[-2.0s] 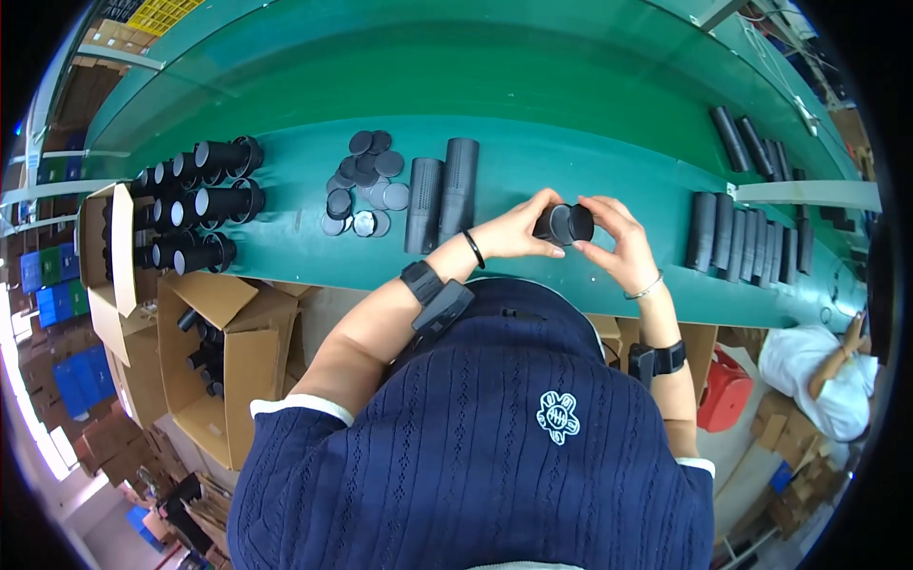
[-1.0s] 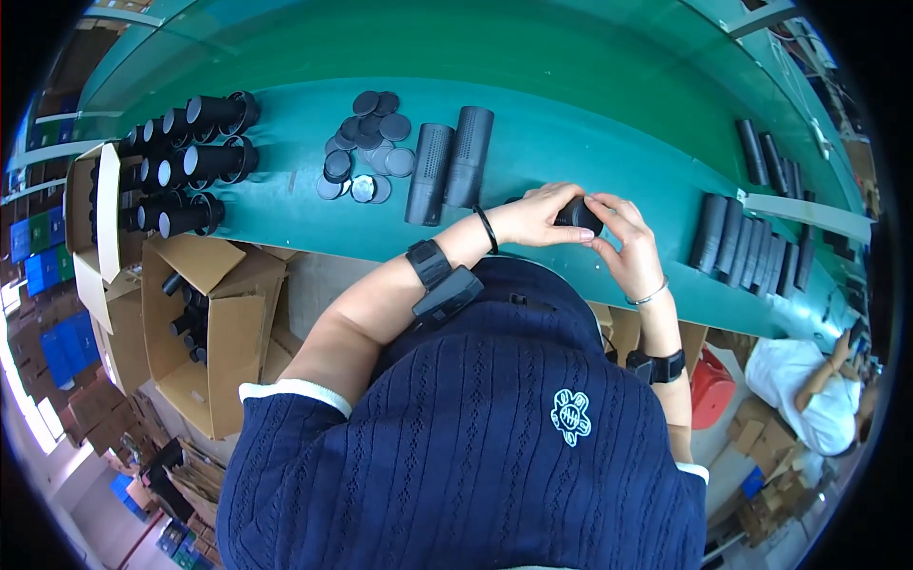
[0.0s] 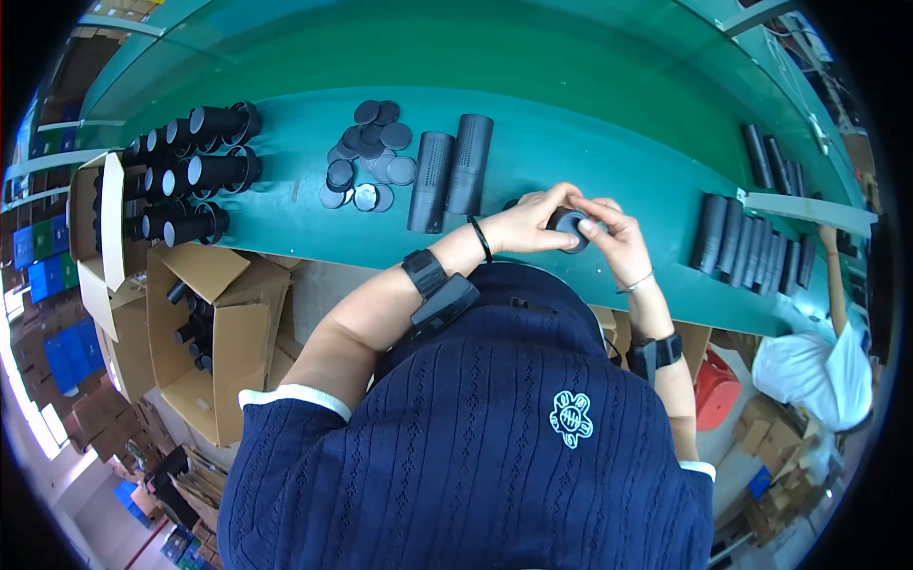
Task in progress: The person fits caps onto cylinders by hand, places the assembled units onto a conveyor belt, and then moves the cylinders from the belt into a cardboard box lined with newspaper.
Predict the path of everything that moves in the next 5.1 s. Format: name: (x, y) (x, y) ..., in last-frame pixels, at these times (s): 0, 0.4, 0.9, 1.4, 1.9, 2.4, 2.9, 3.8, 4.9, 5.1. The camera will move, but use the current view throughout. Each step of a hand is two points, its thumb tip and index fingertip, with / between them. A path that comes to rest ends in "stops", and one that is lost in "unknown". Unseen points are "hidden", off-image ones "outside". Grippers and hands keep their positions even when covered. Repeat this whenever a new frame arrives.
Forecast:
black cylinder: (562, 225) (559, 220) (594, 192) (690, 222) (685, 220) (694, 229) stops
black cylinder: (469, 164) (469, 164) (469, 164) (472, 165) (497, 174) (576, 215) (576, 231) (583, 228) (588, 208) (589, 210)
left hand: (574, 243)/(581, 197) (570, 242)/(577, 187) (559, 143)/(558, 133) (491, 142)/(484, 113) (518, 164)/(508, 125) (573, 246)/(583, 193) (582, 263)/(593, 217) (581, 251)/(586, 202) (577, 236)/(583, 180) (568, 237)/(584, 184)
right hand: (579, 229)/(576, 201) (565, 217)/(557, 202) (590, 242)/(612, 198) (666, 243)/(704, 238) (670, 248)/(701, 240) (606, 210)/(598, 200) (600, 234)/(599, 225) (567, 268)/(599, 205) (579, 234)/(594, 181) (574, 237)/(593, 184)

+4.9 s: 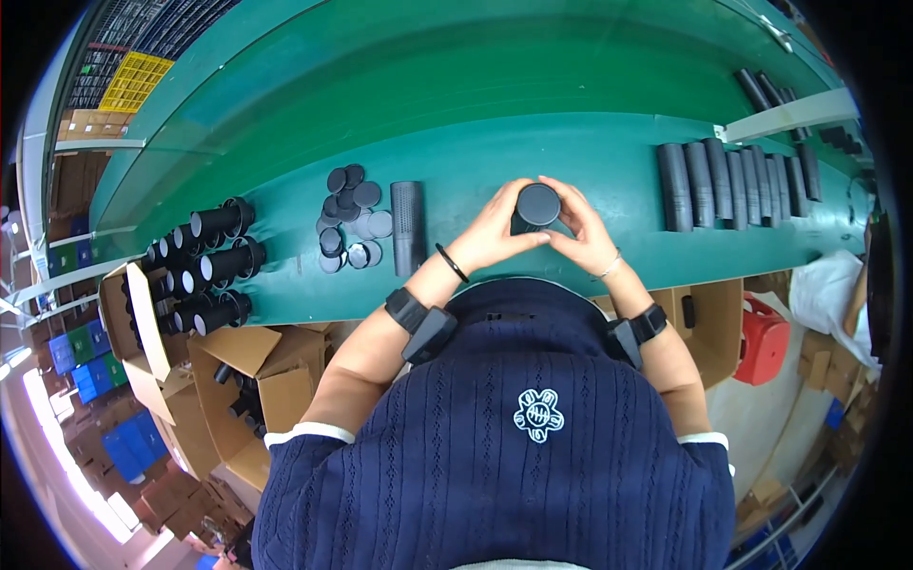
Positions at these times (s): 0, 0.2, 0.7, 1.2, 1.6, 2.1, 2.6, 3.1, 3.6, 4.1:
black cylinder: (535, 209) (535, 212) (538, 209) (737, 181) (740, 188) stops
black cylinder: (408, 228) (408, 228) (408, 228) (430, 218) (520, 207) (511, 223) (530, 216) (524, 205) (530, 216) (546, 207)
left hand: (546, 238)/(535, 182) (539, 241)/(537, 186) (542, 231)/(533, 178) (433, 216)/(403, 169) (532, 236)/(526, 183) (557, 255)/(552, 204) (540, 242)/(531, 194) (542, 222)/(523, 166) (555, 240)/(541, 191) (544, 230)/(514, 167)
right hand: (546, 235)/(544, 179) (539, 240)/(542, 183) (542, 254)/(554, 182) (728, 200)/(755, 185) (617, 203)/(615, 171) (565, 235)/(553, 208) (549, 207)/(542, 196) (523, 252)/(528, 194) (519, 258)/(511, 213) (553, 242)/(563, 202)

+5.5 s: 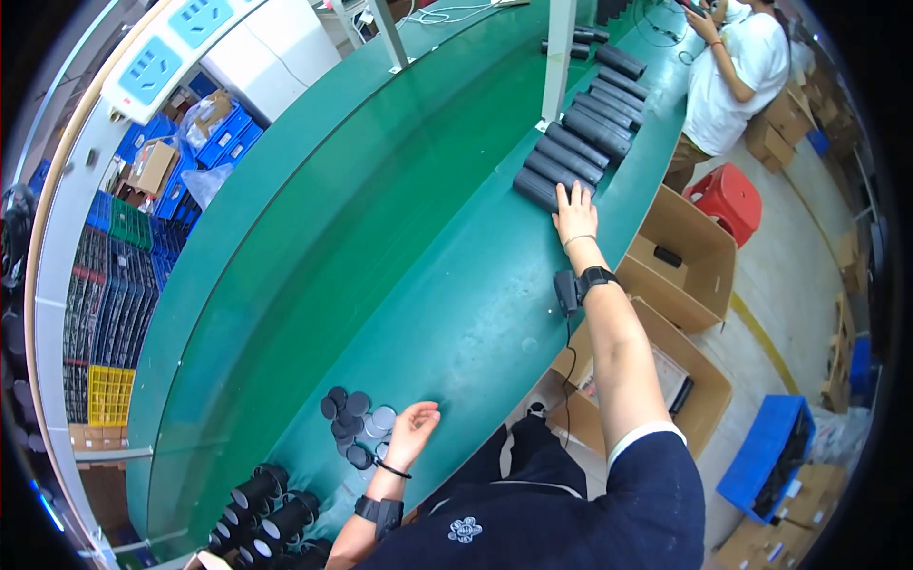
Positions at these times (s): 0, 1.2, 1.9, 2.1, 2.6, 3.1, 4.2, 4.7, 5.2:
newspaper sheet: (659, 378) (659, 378) (631, 375) (633, 377) (629, 374) (699, 380) outside outside outside
left hand: (438, 416)/(437, 407) (606, 430)/(604, 430) (590, 458)/(588, 455) (587, 457)/(588, 453) (589, 458)/(588, 453) (579, 460)/(575, 458) (614, 469)/(612, 464) (628, 553)/(626, 549) outside
right hand: (557, 216)/(561, 184) (632, 446)/(632, 446) (639, 409)/(651, 414) (626, 384)/(630, 375) (580, 372)/(576, 366) (688, 410)/(692, 400) outside outside outside

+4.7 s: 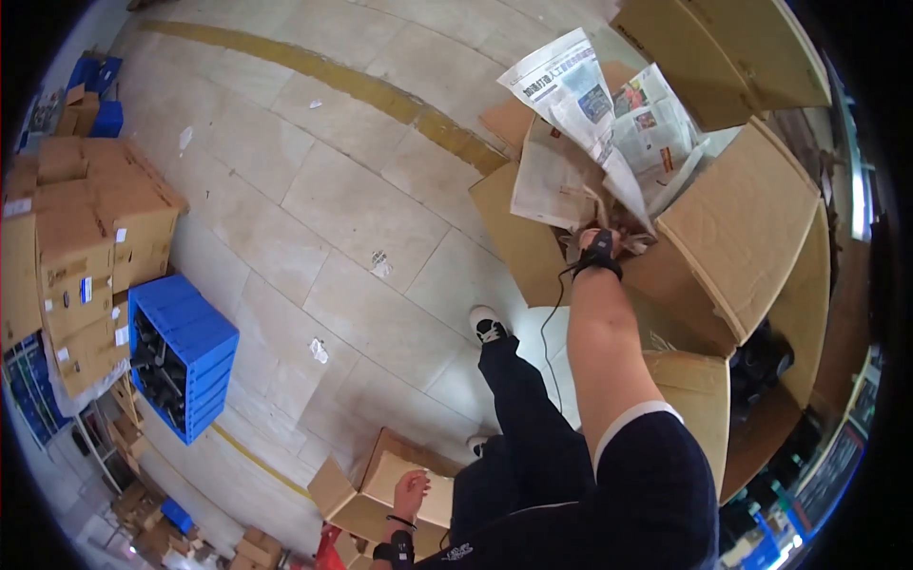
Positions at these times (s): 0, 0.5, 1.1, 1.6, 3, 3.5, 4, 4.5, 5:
newspaper sheet: (573, 140) (508, 171) (556, 120) (609, 172) (602, 220) (653, 235) stops
cardboard box of black ringed parts: (735, 328) (735, 328) (735, 328) (735, 328) (735, 328) (735, 328) (735, 328) (741, 346) (764, 337)
left hand: (424, 478)/(425, 472) (453, 261)/(431, 252) (526, 174)/(546, 151) (534, 176)/(542, 137) (551, 240)/(563, 225) (451, 203)/(452, 198) (733, 272)/(724, 232) (736, 259)/(750, 246) (808, 203)/(810, 206)
right hand: (581, 236)/(588, 234) (553, 258)/(549, 251) (548, 167)/(553, 161) (656, 180)/(687, 186) (619, 219)/(648, 226) (484, 189)/(492, 176) (654, 474)/(648, 467) (698, 466)/(695, 462) (698, 452)/(696, 443)

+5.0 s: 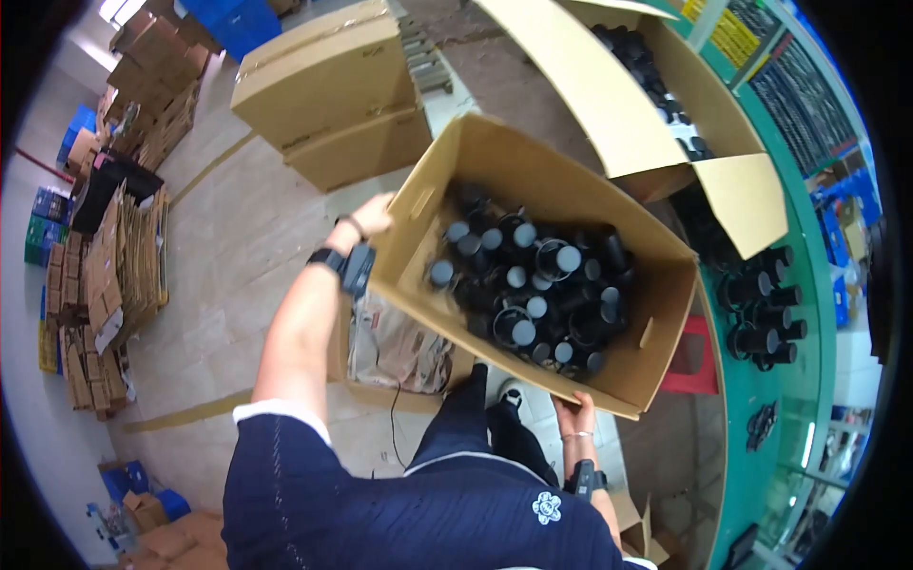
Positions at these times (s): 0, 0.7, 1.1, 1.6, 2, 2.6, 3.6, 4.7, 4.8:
cardboard box of black ringed parts: (531, 271) (521, 248) (532, 251) (540, 274) (540, 274) (540, 274) (583, 276) (632, 293) (638, 300)
open cardboard box with white liner: (608, 348) (608, 348) (608, 348) (608, 348) (608, 348) (608, 348) (615, 327) (572, 332) (564, 338)
left hand: (393, 224)/(408, 205) (381, 185)/(384, 171) (397, 188)/(397, 148) (577, 445)/(588, 439) (573, 553)/(581, 551) (623, 533)/(628, 527) (615, 338)/(614, 331) (658, 345)/(654, 341) (663, 347)/(661, 343)
right hand: (577, 392)/(575, 385) (547, 349)/(545, 346) (541, 342)/(534, 353) (557, 508)/(558, 500) outside outside (596, 345)/(603, 345) (516, 378)/(518, 378) (509, 374)/(512, 374)

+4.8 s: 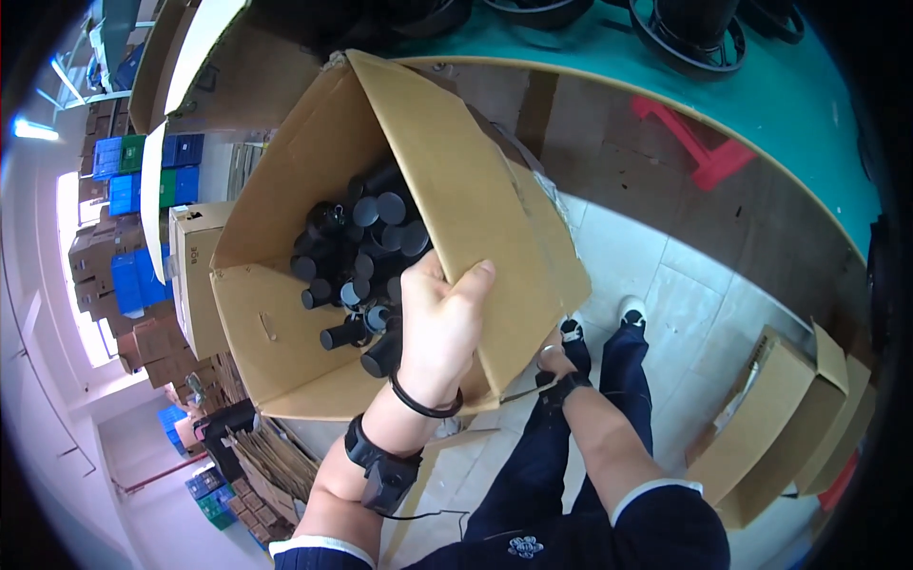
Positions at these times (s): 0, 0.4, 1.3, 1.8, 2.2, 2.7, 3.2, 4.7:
cardboard box of black ringed parts: (385, 242) (346, 294) (518, 514) (518, 514) hidden hidden hidden hidden
open cardboard box with white liner: (556, 249) (586, 316) (544, 311) (544, 311) hidden hidden hidden hidden
bunch of black cylinders: (768, 440) (768, 440) (768, 440) (768, 440) (768, 440) (759, 399) (765, 407) (762, 414)
left hand: (491, 261)/(499, 247) (530, 296)/(493, 254) (679, 502)/(693, 481) (766, 516)/(765, 506) (806, 413)/(803, 408) (790, 353)/(795, 334) (778, 393)/(784, 376) (775, 406)/(771, 393)
right hand: (534, 339)/(542, 332) (589, 342)/(587, 351) (677, 512)/(676, 504) (711, 528)/(709, 525) (720, 486)/(715, 483) (727, 447)/(719, 458) (740, 433)/(740, 441) (750, 441)/(748, 428)

